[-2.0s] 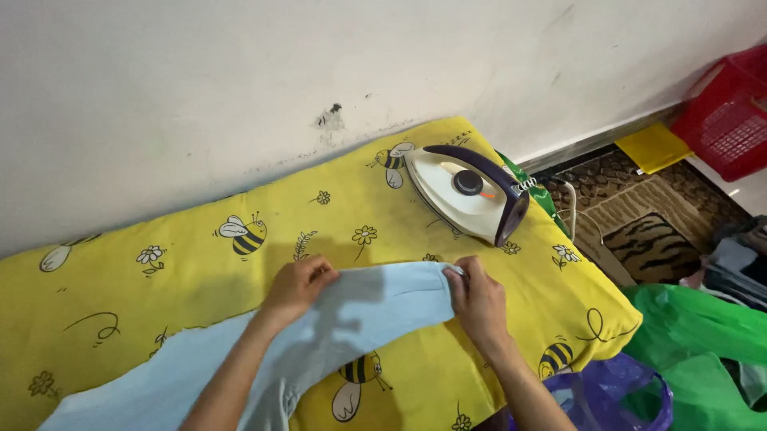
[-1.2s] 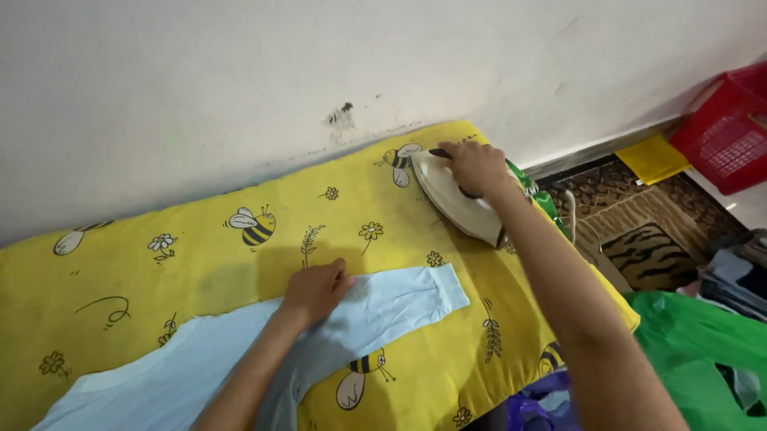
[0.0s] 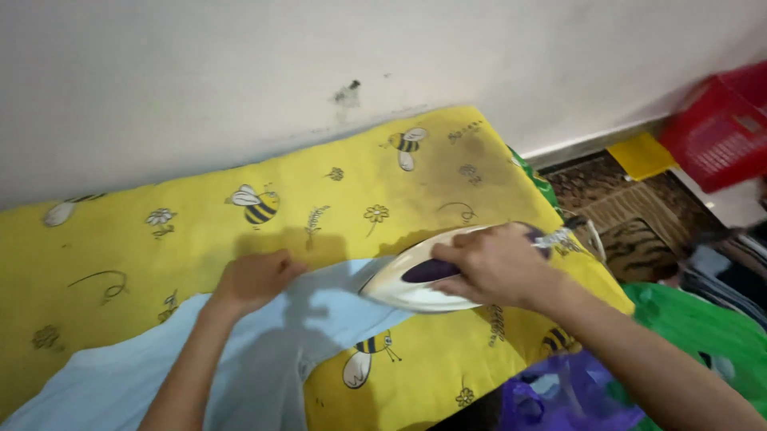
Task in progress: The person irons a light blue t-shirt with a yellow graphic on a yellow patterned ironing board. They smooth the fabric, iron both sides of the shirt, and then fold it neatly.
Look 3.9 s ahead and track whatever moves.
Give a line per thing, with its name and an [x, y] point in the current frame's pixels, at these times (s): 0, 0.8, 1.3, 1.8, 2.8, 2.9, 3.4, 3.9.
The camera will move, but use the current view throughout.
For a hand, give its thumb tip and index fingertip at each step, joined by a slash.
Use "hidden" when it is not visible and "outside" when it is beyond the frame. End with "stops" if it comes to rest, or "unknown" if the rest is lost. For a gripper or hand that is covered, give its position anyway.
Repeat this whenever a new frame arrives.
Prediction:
light blue shirt with yellow elephant: [234, 371] [206, 397] [201, 403] [199, 408] [165, 397] [157, 398] [165, 401] [165, 409]
white and purple iron: [453, 271] [363, 289] [297, 282] [270, 279] [432, 281] [427, 262] [434, 279] [372, 293]
left hand: [304, 266]/[285, 280] [259, 277]/[250, 286] [195, 292]/[189, 263] [165, 302]/[154, 264] [289, 426]/[280, 311] [285, 429]/[279, 310] [328, 364]/[316, 309] [279, 393]/[281, 384]
right hand: [433, 292]/[443, 264] [341, 306]/[354, 284] [269, 288]/[277, 263] [241, 288]/[245, 265] [399, 300]/[418, 270] [390, 263]/[421, 247] [402, 281]/[422, 259] [347, 345]/[363, 300]

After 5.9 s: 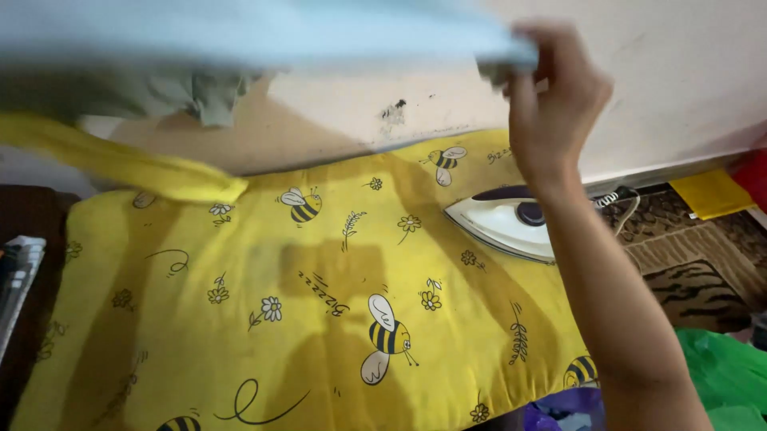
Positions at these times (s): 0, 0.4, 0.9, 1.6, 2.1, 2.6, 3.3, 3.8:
light blue shirt with yellow elephant: [246, 48] [282, 259] [280, 265] [285, 264] [274, 266] stops
white and purple iron: [521, 224] [521, 224] [521, 224] [522, 226] [430, 325] [410, 307] [374, 321] [408, 357]
right hand: [525, 59]/[513, 44] [519, 302]/[511, 296] [500, 258]/[517, 261] [512, 212]/[518, 176] [393, 298]/[427, 286] [376, 284]/[410, 272] [349, 342]/[370, 308] [384, 366]/[412, 341]

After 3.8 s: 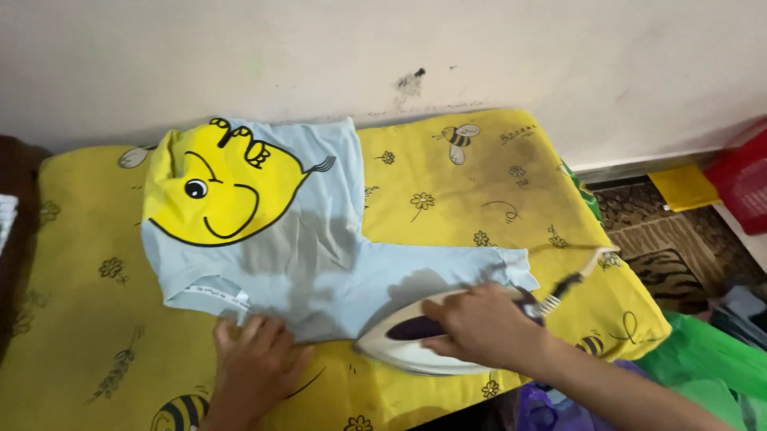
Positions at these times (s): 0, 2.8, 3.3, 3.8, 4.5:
light blue shirt with yellow elephant: [288, 233] [281, 296] [364, 323] [367, 299] [388, 132]
white and purple iron: [449, 333] [603, 197] stops
right hand: [415, 341]/[440, 317] [359, 271]/[359, 239] [534, 285]/[513, 235] [513, 210]/[513, 201] [601, 111]/[598, 124]

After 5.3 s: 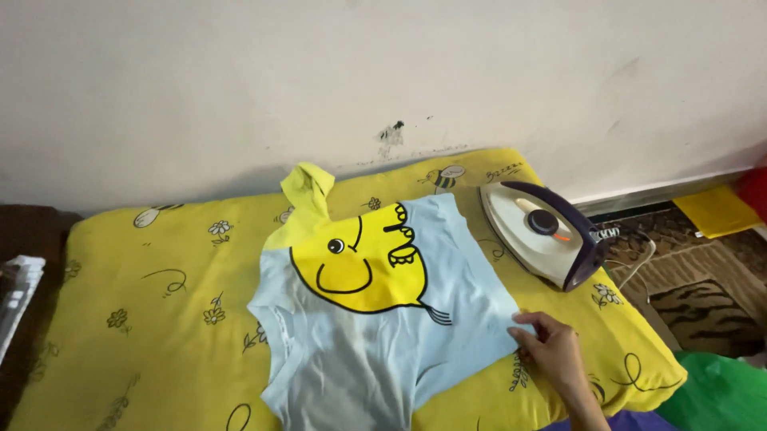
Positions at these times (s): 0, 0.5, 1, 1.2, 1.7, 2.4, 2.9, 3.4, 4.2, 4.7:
light blue shirt with yellow elephant: [366, 305] [382, 324] [379, 313] [380, 312] [384, 316] [375, 322] [375, 322] [376, 336] [364, 336] [369, 308]
white and purple iron: [543, 232] [543, 232] [543, 232] [543, 232] [543, 232] [543, 232] [543, 232] [498, 238] [395, 385] [336, 379]
right hand: [511, 328]/[517, 319] [522, 327]/[529, 326] [472, 205]/[478, 208] [459, 208]/[468, 203] [393, 304]/[406, 261] [545, 382]/[549, 380] [506, 360]/[499, 314] [485, 206]/[505, 192] [367, 415]/[393, 370] [302, 395]/[328, 355]

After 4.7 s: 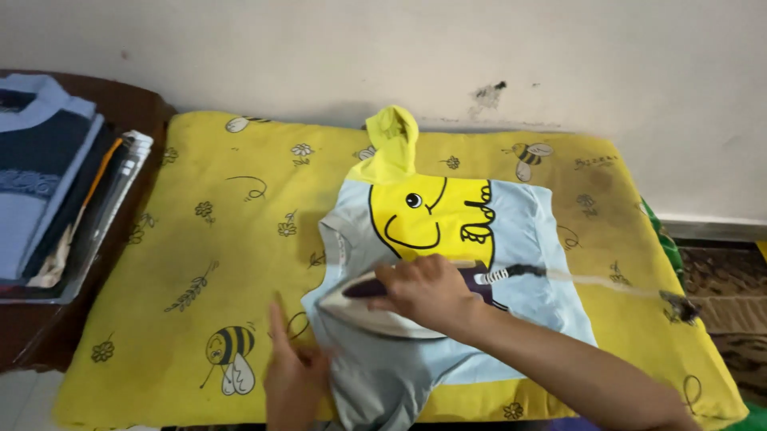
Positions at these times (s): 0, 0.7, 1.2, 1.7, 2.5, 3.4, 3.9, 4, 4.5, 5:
light blue shirt with yellow elephant: [437, 251] [425, 274] [423, 278] [424, 274] [432, 226] [420, 267] [420, 268] [414, 269] [415, 279] [399, 277]
white and purple iron: [405, 302] [434, 332] [407, 207] [404, 206] [459, 280] [389, 206] [386, 211] [350, 196] [358, 227] [453, 258]
left hand: [327, 350]/[270, 301] [312, 347]/[268, 296] [309, 229]/[314, 228] [319, 231]/[318, 214] [322, 222]/[331, 219] [309, 224]/[316, 229] [308, 231]/[313, 234] [306, 230]/[313, 231] [293, 235]/[299, 235] [305, 301]/[293, 275]
right hand: [367, 309]/[395, 281] [399, 339]/[423, 312] [375, 186]/[403, 172] [373, 187]/[400, 172] [349, 169]/[354, 168] [351, 172]/[351, 159] [340, 190]/[344, 173] [313, 178]/[314, 158] [312, 211]/[320, 194] [392, 230]/[403, 215]

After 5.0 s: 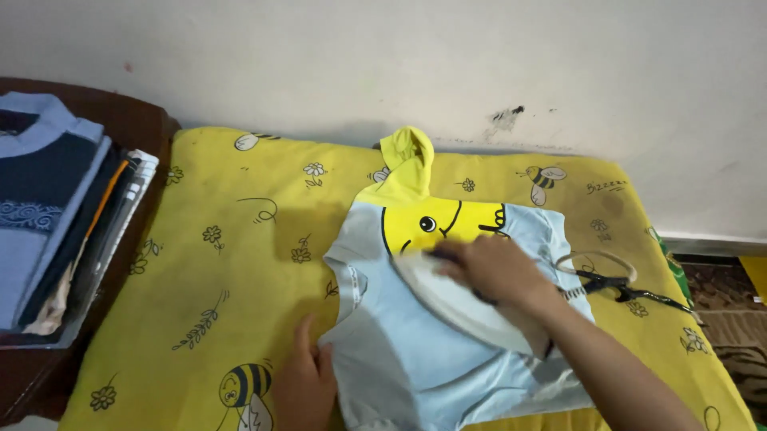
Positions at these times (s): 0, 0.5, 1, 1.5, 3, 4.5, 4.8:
light blue shirt with yellow elephant: [425, 317] [455, 298] [460, 293] [456, 293] [459, 305] stops
white and purple iron: [479, 297] [513, 363] [546, 242] [553, 216] [564, 206] [629, 368] [639, 367]
left hand: [327, 344]/[312, 314] [420, 265]/[423, 245] [461, 230]/[454, 201] [458, 234]/[452, 204] outside [457, 421]/[444, 402] [425, 384]/[406, 332]
right hand: [424, 272]/[430, 253] [480, 336]/[473, 305] [529, 216]/[537, 203] [535, 191]/[545, 180] [617, 382]/[631, 375] [611, 337]/[605, 313] [604, 364]/[634, 337]

